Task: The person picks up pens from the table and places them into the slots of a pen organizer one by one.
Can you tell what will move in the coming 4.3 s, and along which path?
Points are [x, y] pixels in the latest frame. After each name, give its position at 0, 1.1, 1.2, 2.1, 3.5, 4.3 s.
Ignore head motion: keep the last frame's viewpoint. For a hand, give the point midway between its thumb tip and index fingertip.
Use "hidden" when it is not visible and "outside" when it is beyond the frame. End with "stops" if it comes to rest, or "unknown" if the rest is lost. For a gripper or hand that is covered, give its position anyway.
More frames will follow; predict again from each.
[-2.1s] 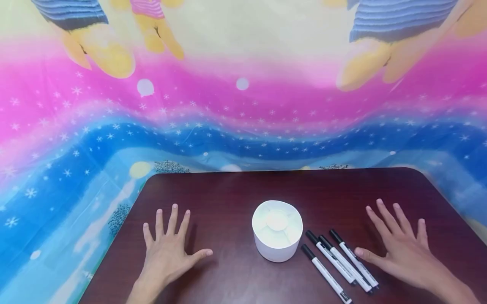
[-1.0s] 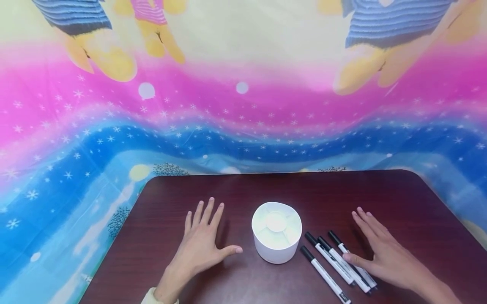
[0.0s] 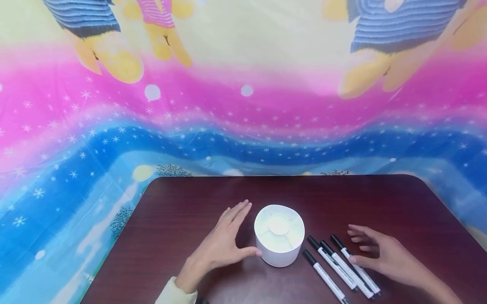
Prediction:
white marker with black cap: [355, 265] [355, 265] [355, 265] [354, 251] [315, 200] [305, 208]
left hand: [258, 228] [269, 229] stops
right hand: [352, 242] [346, 251] [345, 252] [349, 237] [322, 190] [311, 197]

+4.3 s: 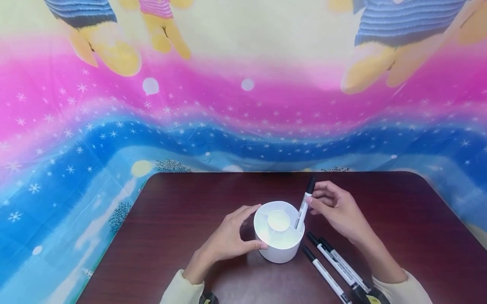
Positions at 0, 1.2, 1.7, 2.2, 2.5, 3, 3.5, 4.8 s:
white marker with black cap: [305, 204] [291, 210] [291, 211] [271, 202] [269, 203] stops
white marker with black cap: [345, 265] [345, 265] [345, 265] [345, 265] [345, 265] [345, 265] [345, 265] [347, 242]
right hand: [311, 194] [302, 200] [309, 197] [329, 208] [339, 220] [345, 234] [341, 246] [347, 233]

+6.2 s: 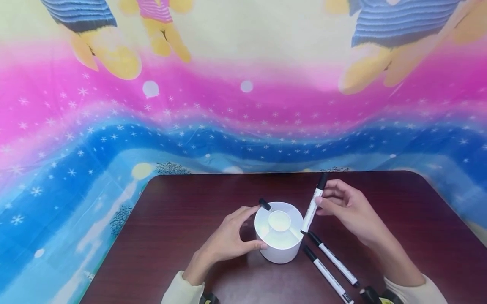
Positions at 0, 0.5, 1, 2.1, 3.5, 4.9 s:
white marker with black cap: [265, 205] [265, 205] [265, 205] [265, 205] [258, 221] [260, 228]
white marker with black cap: [314, 203] [308, 207] [305, 211] [295, 215] [278, 201] [270, 202]
right hand: [320, 196] [315, 196] [311, 198] [307, 202] [310, 200] [329, 244]

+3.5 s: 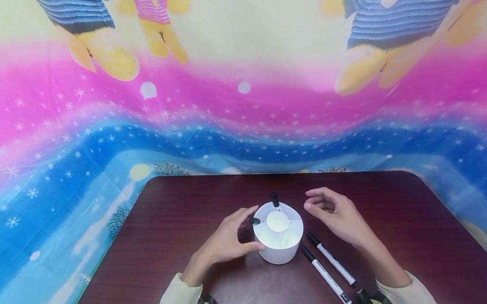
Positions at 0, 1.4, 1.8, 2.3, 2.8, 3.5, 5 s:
white marker with black cap: [331, 259] [331, 259] [331, 259] [333, 243] [325, 209] [321, 205] [311, 207]
right hand: [308, 200] [327, 244] [325, 251] [331, 237] [326, 204] [325, 200] [318, 200]

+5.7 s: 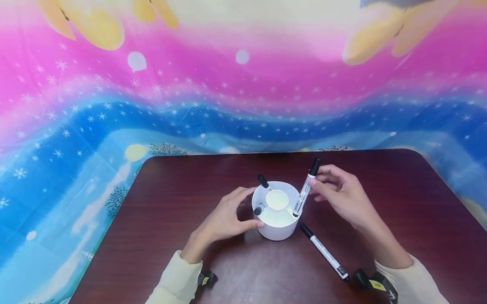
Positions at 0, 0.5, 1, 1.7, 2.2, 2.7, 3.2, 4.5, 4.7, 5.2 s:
white marker with black cap: [259, 210] [259, 210] [259, 210] [265, 218] [276, 222] [285, 221] [288, 220] stops
white marker with black cap: [264, 182] [264, 182] [264, 182] [257, 189] [255, 197] [256, 207] [258, 211] stops
white marker with black cap: [306, 187] [302, 191] [294, 198] [287, 186] [277, 181] [268, 181] [265, 183] stops
white marker with black cap: [324, 252] [324, 252] [324, 252] [324, 252] [324, 252] [324, 252] [324, 252] [326, 249] [327, 245] [324, 234]
right hand: [313, 178] [307, 182] [307, 183] [320, 184] [326, 197] [323, 216] [320, 233] [321, 239] [321, 236] [320, 224]

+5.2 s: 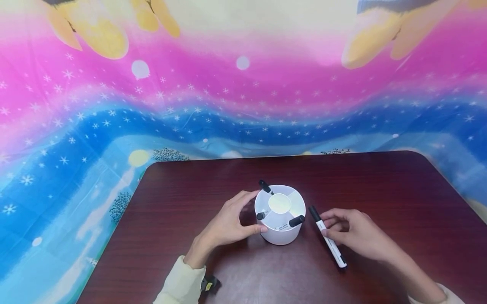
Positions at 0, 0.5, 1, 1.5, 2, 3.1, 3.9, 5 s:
white marker with black cap: [292, 223] [292, 223] [292, 223] [292, 223] [292, 223] [292, 223] [292, 223] [300, 210]
white marker with black cap: [262, 216] [262, 216] [262, 216] [262, 216] [262, 216] [262, 216] [262, 216] [279, 225]
white marker with black cap: [265, 187] [265, 187] [265, 187] [265, 187] [265, 187] [265, 187] [265, 187] [257, 199]
white marker with black cap: [328, 237] [327, 226] [328, 209] [329, 183] [319, 181] [306, 189] [299, 197] [281, 184]
right hand: [323, 227] [324, 216] [328, 198] [334, 179] [325, 175] [312, 179] [308, 182] [316, 176]

